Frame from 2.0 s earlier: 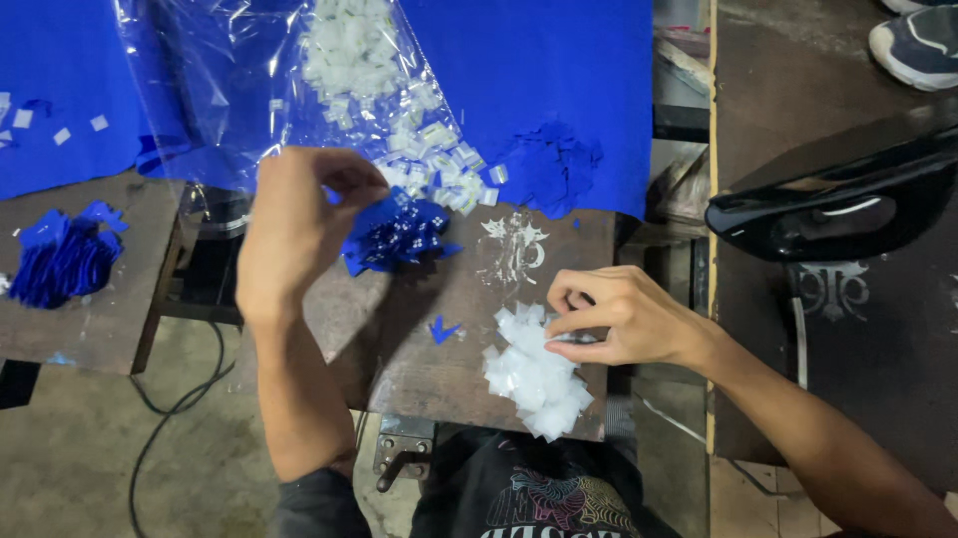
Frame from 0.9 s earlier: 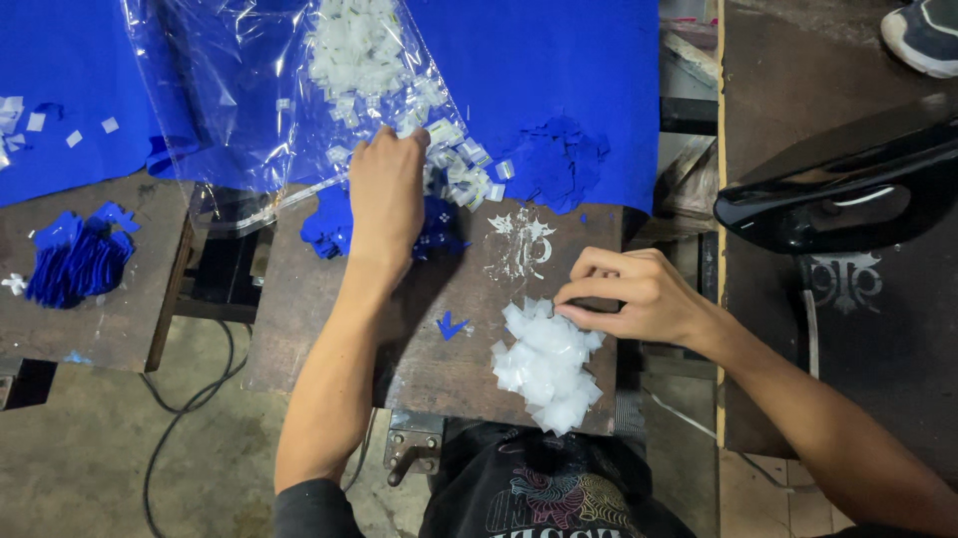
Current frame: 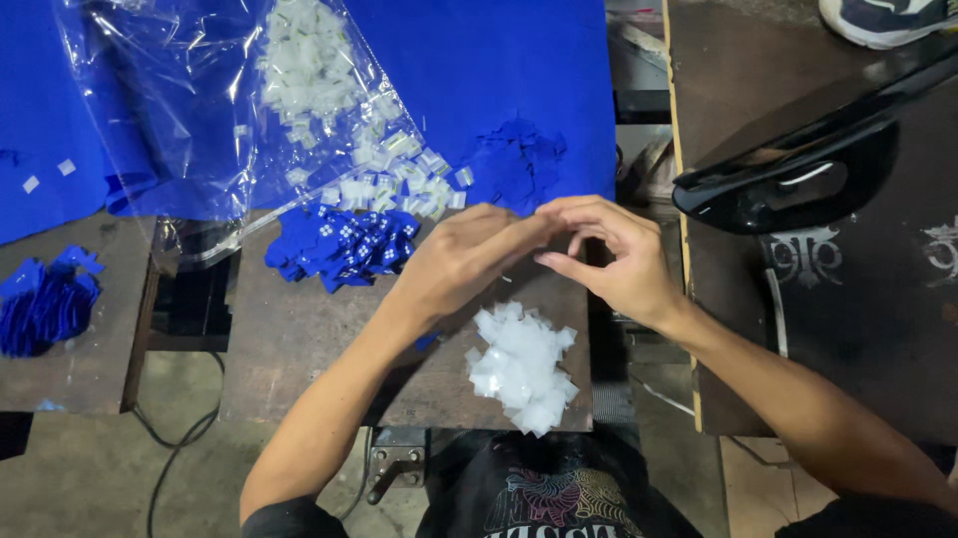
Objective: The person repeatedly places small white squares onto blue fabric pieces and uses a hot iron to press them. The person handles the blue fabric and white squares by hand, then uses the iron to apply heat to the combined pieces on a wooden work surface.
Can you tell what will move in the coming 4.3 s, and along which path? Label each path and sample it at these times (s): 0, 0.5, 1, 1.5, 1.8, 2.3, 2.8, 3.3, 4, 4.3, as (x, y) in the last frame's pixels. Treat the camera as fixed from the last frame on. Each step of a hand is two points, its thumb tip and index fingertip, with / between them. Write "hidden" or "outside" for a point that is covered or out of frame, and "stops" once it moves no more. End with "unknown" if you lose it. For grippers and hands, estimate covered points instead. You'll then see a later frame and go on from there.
small blue fabric piece: hidden hidden hidden hidden hidden (540, 250) (541, 273) (549, 282) (542, 272) (541, 275)
left hand: (529, 232)/(557, 214) (517, 224)/(536, 180) (517, 204)/(523, 150) (513, 196)/(537, 159) (511, 195)/(522, 149) (522, 249)/(551, 223) (526, 255)/(555, 246) (550, 295)/(555, 281) (542, 282)/(523, 262) (534, 302)/(548, 262)
right hand: (541, 256)/(553, 223) (545, 245)/(557, 232) (547, 251)/(541, 244) (546, 251)/(541, 244) (549, 245)/(547, 236) (560, 228)/(562, 213) (557, 231)/(556, 218) (558, 226)/(554, 217) (561, 217)/(560, 210) (560, 219)/(559, 209)

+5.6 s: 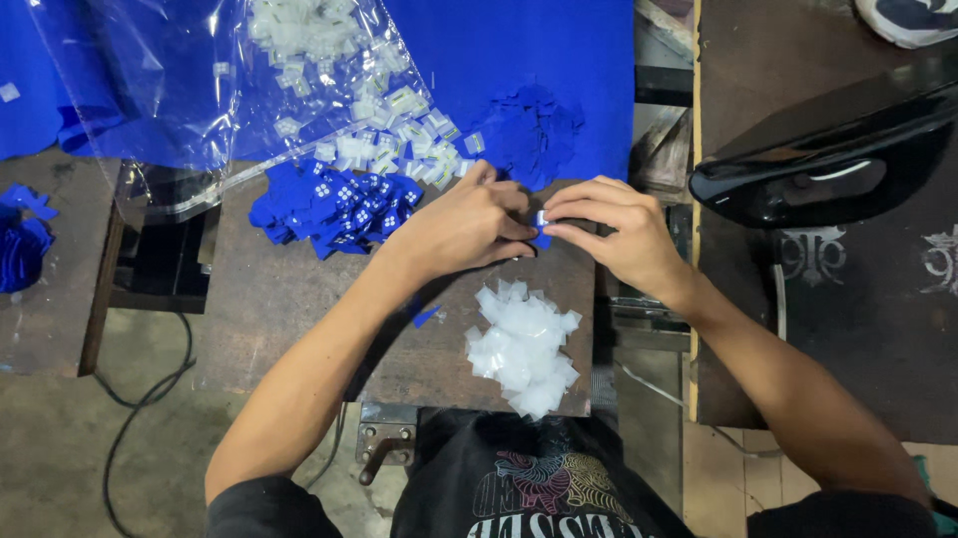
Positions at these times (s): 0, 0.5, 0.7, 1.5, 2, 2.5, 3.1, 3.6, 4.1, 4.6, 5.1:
black clothes iron: (826, 164) (826, 164) (826, 164) (826, 164) (826, 164) (826, 164) (755, 154) (664, 215) (663, 219) stops
left hand: (531, 255)/(530, 240) (531, 255)/(527, 245) (531, 255)/(527, 243) (531, 249)/(527, 243) (539, 239)/(540, 237) (526, 247)/(496, 247) (518, 247)/(460, 235) (513, 249)/(458, 234) (513, 248)/(455, 236) (532, 239)/(481, 232) (530, 237)/(483, 229)
right hand: (541, 227)/(543, 220) (542, 227)/(540, 213) (544, 226)/(542, 212) (557, 214)/(549, 204) (569, 210)/(556, 200) outside (762, 120)/(800, 114) (630, 213)/(688, 192) (634, 221)/(677, 193) (630, 224)/(685, 208) (627, 225)/(667, 197)

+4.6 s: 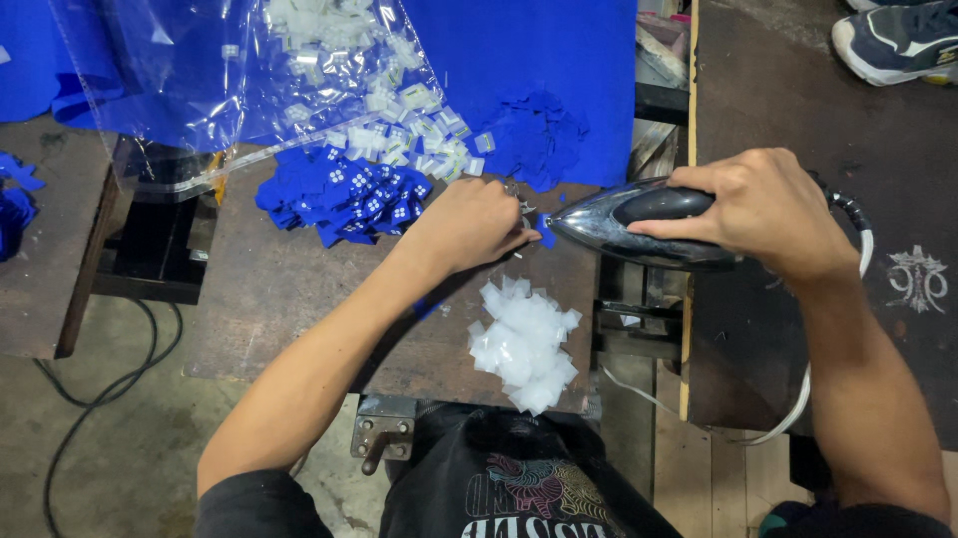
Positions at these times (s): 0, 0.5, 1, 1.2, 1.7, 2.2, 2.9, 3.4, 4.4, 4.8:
black clothes iron: (666, 223) (663, 221) (671, 227) (662, 221) (671, 224) (832, 138) (847, 183) (856, 189) stops
small white transfer square: (550, 220) (550, 220) (550, 220) (550, 220) (550, 220) (550, 220) (559, 227) (566, 195) (576, 193) hidden
small blue fabric piece: (545, 232) (545, 232) (545, 232) (545, 232) (545, 232) (552, 229) (556, 235) (565, 207) (581, 203) (518, 175)
left hand: (538, 238)/(488, 229) (536, 236)/(490, 226) (537, 236)/(488, 228) (536, 235)/(491, 226) (536, 235)/(489, 227) (545, 242)/(545, 202) (544, 230)/(548, 227) (552, 202)/(563, 168) (571, 200)/(571, 155) (509, 175)/(526, 102)
right hand: (638, 225)/(690, 213) (636, 226)/(673, 202) (643, 230)/(687, 210) (637, 228)/(673, 197) (643, 226)/(690, 209) (903, 100)/(883, 154) (915, 195)/(856, 217) (629, 202)/(630, 198) (599, 190)/(598, 189) (577, 227)/(583, 230)

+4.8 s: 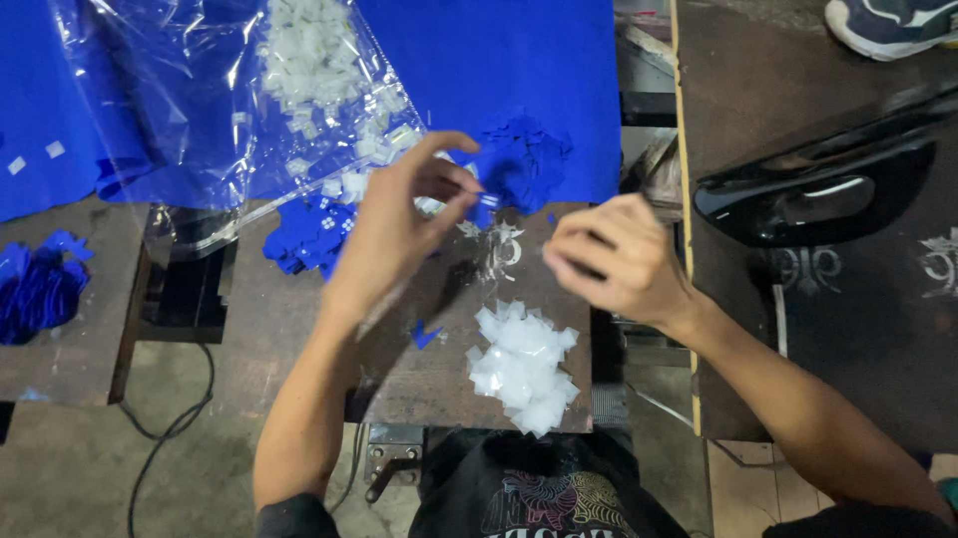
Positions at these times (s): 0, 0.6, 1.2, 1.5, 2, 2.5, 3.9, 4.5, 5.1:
small blue fabric piece: (484, 208) (330, 217) hidden hidden hidden hidden hidden hidden hidden
left hand: (473, 209)/(477, 142) (317, 225)/(324, 163) (285, 200)/(291, 146) (272, 176)/(279, 133) (377, 171)/(366, 134) (347, 167)/(372, 137) (457, 186)/(460, 133) (537, 242)/(542, 199) (539, 225)/(541, 177)
right hand: (547, 251)/(553, 253) (520, 325)/(526, 325) (515, 325)/(521, 325) (517, 322)/(522, 321) (522, 314)/(510, 313) (527, 311)/(515, 312) (544, 253)/(539, 243) (550, 242)/(545, 226) (553, 242)/(552, 238)

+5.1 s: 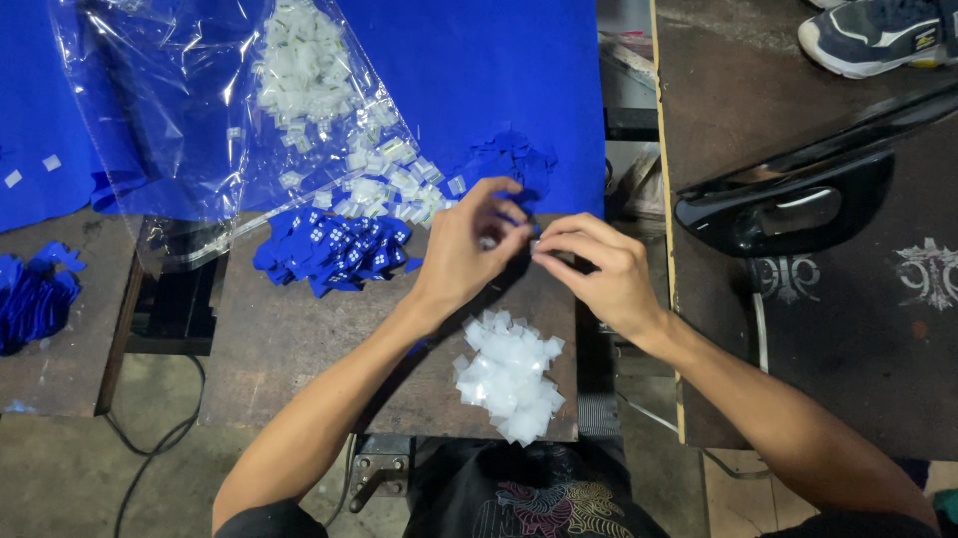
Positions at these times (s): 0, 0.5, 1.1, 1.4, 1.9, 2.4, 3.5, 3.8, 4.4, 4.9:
small white transfer square: (534, 244) (552, 234) (562, 216) (545, 232) (542, 235) (538, 239) (527, 258) stops
small blue fabric piece: hidden hidden (531, 238) (520, 260) (527, 265) stops
left hand: (522, 235)/(524, 188) (523, 205)/(536, 164) (519, 245)/(514, 202) (505, 269)/(499, 232) (514, 271)/(506, 239) (516, 273)/(499, 241) (517, 284)/(500, 231) stops
right hand: (535, 251)/(534, 247) (553, 240)/(554, 236) (564, 228)/(567, 224) (546, 243)/(548, 238) (544, 244)/(544, 242) (541, 249)/(541, 246) (526, 264)/(527, 252) (527, 263)/(523, 250) (532, 246)/(531, 238) (537, 239)/(530, 227)

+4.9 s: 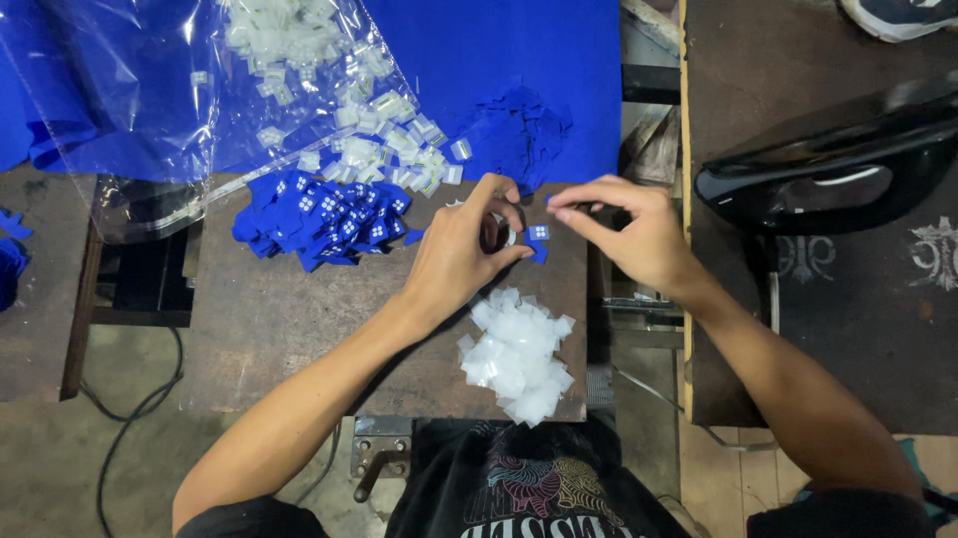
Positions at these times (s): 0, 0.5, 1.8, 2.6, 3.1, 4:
black clothes iron: (828, 172) (828, 172) (680, 217) (666, 219) (661, 217) (681, 205)
left hand: (528, 261)/(516, 204) (531, 259)/(509, 212) (525, 262)/(476, 241) stops
right hand: (556, 212)/(550, 199) outside (621, 215)/(688, 190) (614, 226)/(688, 203) (611, 224)/(678, 199) (658, 198)/(695, 173)

